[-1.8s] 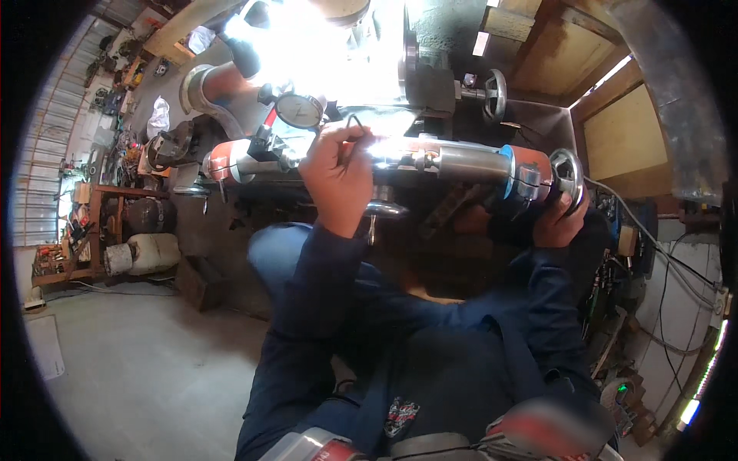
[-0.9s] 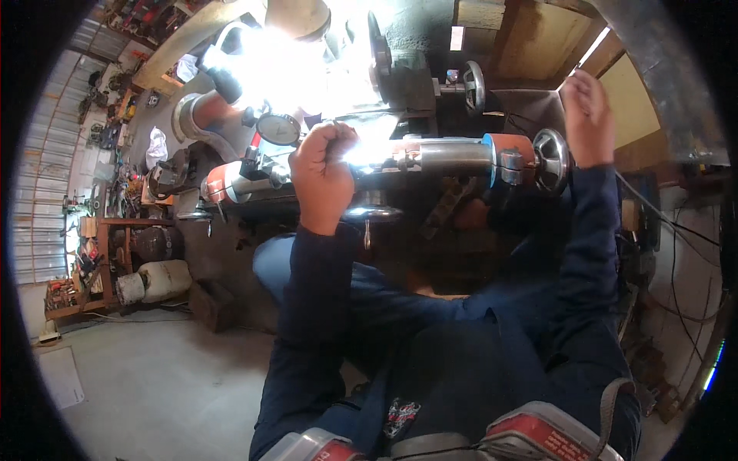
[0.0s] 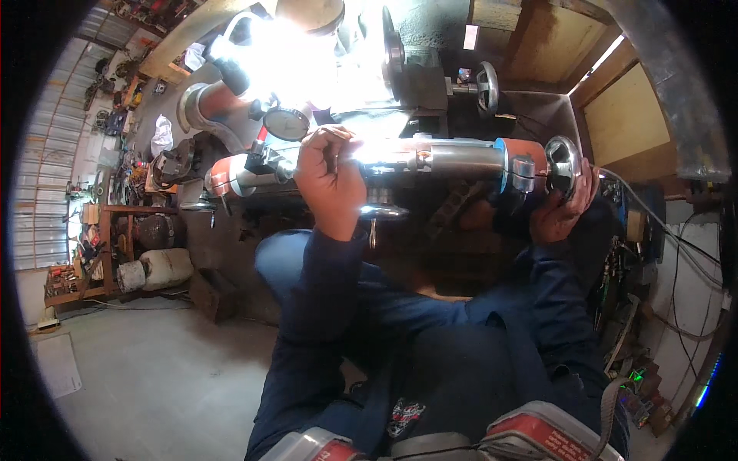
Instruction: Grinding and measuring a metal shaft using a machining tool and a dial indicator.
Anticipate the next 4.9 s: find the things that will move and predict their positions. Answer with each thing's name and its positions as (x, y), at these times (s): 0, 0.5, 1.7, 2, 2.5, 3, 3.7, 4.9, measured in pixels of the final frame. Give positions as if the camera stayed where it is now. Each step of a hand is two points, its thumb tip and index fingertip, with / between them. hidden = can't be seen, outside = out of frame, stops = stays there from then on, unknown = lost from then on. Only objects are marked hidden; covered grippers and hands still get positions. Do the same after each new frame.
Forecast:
black hex key: (337, 136) hidden (333, 120) (336, 125) (340, 128) (341, 134) (352, 116) (340, 140)
left hand: (352, 137)/(343, 140) (342, 137)/(342, 133) (353, 135)/(348, 130) (354, 135)/(348, 131) (355, 130)/(351, 127) (357, 129)/(350, 126) (362, 130)/(355, 127) (338, 136)/(331, 117)
right hand: (558, 186)/(581, 170) (580, 227)/(606, 199) (568, 314)/(572, 308) (566, 314)/(573, 310) (581, 281)/(586, 272) (587, 260)/(584, 254) (624, 180)/(629, 164) (563, 142)/(567, 125)

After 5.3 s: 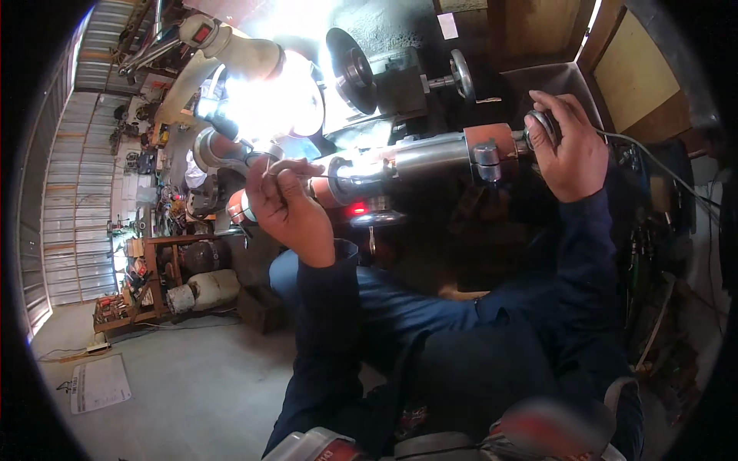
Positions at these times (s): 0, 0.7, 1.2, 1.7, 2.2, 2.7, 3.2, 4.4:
black hex key: (286, 165) (294, 186) (292, 186) hidden hidden hidden hidden (273, 179)
left hand: (285, 169)/(277, 159) (281, 187)/(297, 179) (296, 190)/(311, 189) (320, 202)/(332, 210) (329, 198)/(302, 173) (336, 192)/(293, 165) (331, 209)/(327, 206) (272, 183)/(272, 179)
right hand: (535, 118)/(537, 96) (540, 119)/(540, 102) (541, 116)/(540, 102) (541, 115)/(539, 100) (545, 113)/(542, 97) (554, 109)/(548, 95) (553, 113)/(549, 95) (559, 166)/(579, 138)

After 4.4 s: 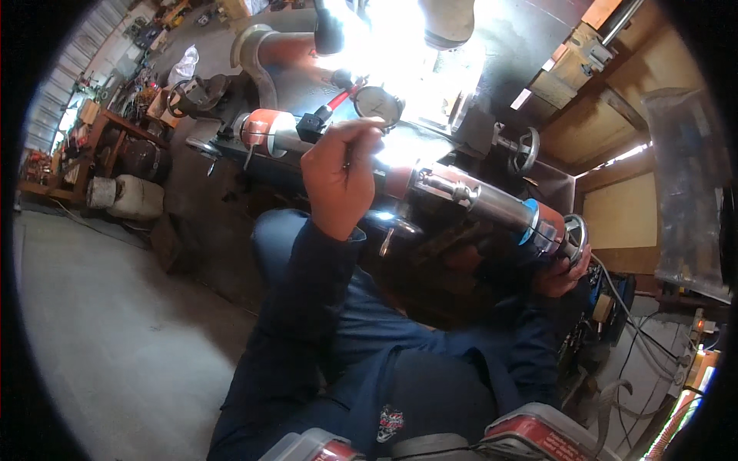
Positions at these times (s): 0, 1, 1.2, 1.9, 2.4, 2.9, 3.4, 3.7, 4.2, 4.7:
black hex key: (371, 129) (360, 151) (295, 139) (317, 114) (336, 125) (361, 155) (348, 164) (345, 154) (350, 142) (297, 167)
left hand: (366, 131)/(369, 128) (362, 144)/(367, 145) (314, 138)/(317, 130) (313, 116)/(327, 113) (325, 119)/(335, 120) (363, 145)/(362, 149) (347, 161)/(353, 153) (324, 142)/(356, 158) (330, 139)/(357, 167) (311, 161)/(321, 154)
right hand: (569, 259)/(588, 247) (566, 258)/(585, 248) (565, 257)/(587, 246) (557, 182)/(560, 203) (574, 182)/(577, 199) (574, 182)/(576, 198) (573, 183)/(573, 197) (572, 183)/(573, 197) (578, 181)/(574, 190) (576, 227)/(576, 219)

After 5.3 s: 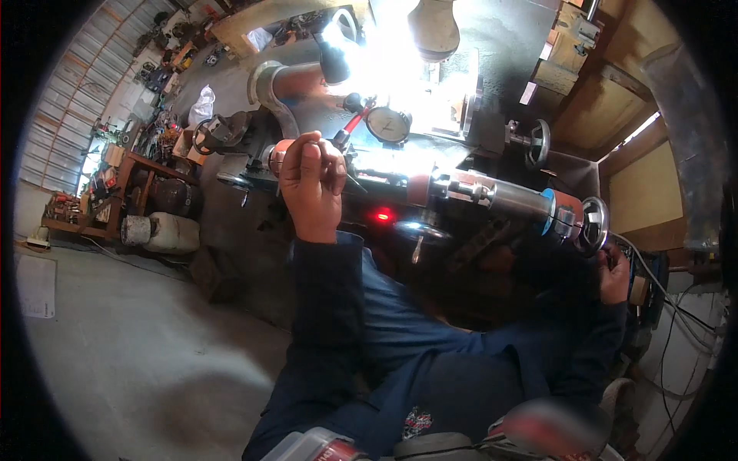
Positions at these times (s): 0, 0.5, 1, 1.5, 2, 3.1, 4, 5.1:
black hex key: (349, 179) (329, 156) (329, 155) (346, 142) (354, 144) (383, 142) (311, 176) (358, 155)
left hand: (308, 150)/(316, 134) (308, 150)/(321, 149) (311, 146)/(324, 149) (321, 139)/(338, 140) (338, 136)/(348, 147) (391, 150)/(394, 148) (314, 153)/(318, 142) (364, 156)/(361, 155)
right hand: (602, 251)/(600, 245) (606, 205)/(602, 204) (586, 246)/(585, 244) (596, 232)/(604, 228) (583, 245)/(601, 240) (581, 249)/(599, 242) (611, 207)/(604, 207) (604, 226)/(606, 221)

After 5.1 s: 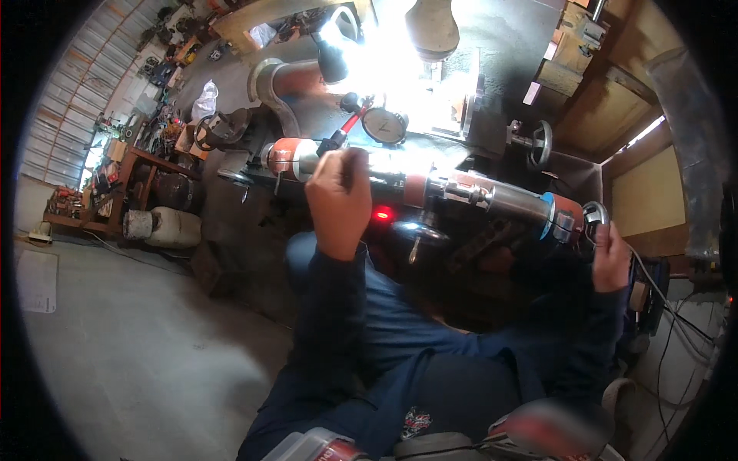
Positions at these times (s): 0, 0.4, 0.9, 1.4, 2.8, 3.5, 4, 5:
black hex key: (353, 156) (383, 170) (392, 174) (390, 172) (338, 153) (388, 166) (391, 170) (349, 160)
left hand: (359, 156)/(356, 155) (385, 171)/(382, 168) (398, 179)/(392, 174) (390, 176)/(386, 174) (346, 150)/(343, 150) (389, 169)/(386, 165) (396, 177)/(389, 179) (358, 164)/(355, 163)
right hand: (604, 229)/(606, 224) (585, 252)/(603, 245) (581, 253)/(600, 245) (583, 253)/(601, 247) (607, 209)/(603, 208) (604, 239)/(604, 202) (600, 245)/(607, 205) (599, 221)/(602, 210)

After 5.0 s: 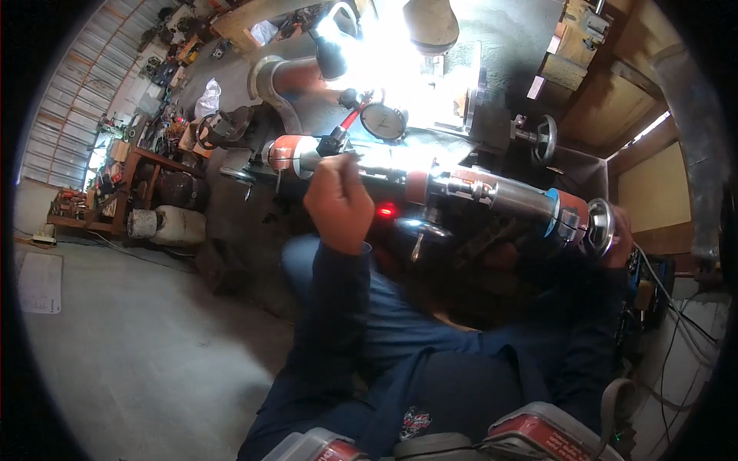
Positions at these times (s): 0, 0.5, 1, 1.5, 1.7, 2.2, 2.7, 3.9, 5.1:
black hex key: (349, 157) (333, 156) (333, 157) (333, 156) (334, 155) (332, 155) (333, 156) (380, 183) (455, 148)
chrome spindle handwheel: (598, 227) (599, 228) (600, 227) (600, 228) (601, 228) (600, 227) (602, 227) (611, 217) (582, 229)
left hand: (358, 160)/(356, 160) (334, 157)/(332, 156) (334, 158)/(333, 156) unknown
right hand: (605, 218)/(607, 207) (599, 260)/(598, 253) (625, 231)/(619, 225) (609, 209)/(602, 206) (597, 219)/(597, 210) (606, 259)/(605, 252) (622, 213)/(615, 211) (610, 196)/(616, 191) (461, 113)/(455, 89)

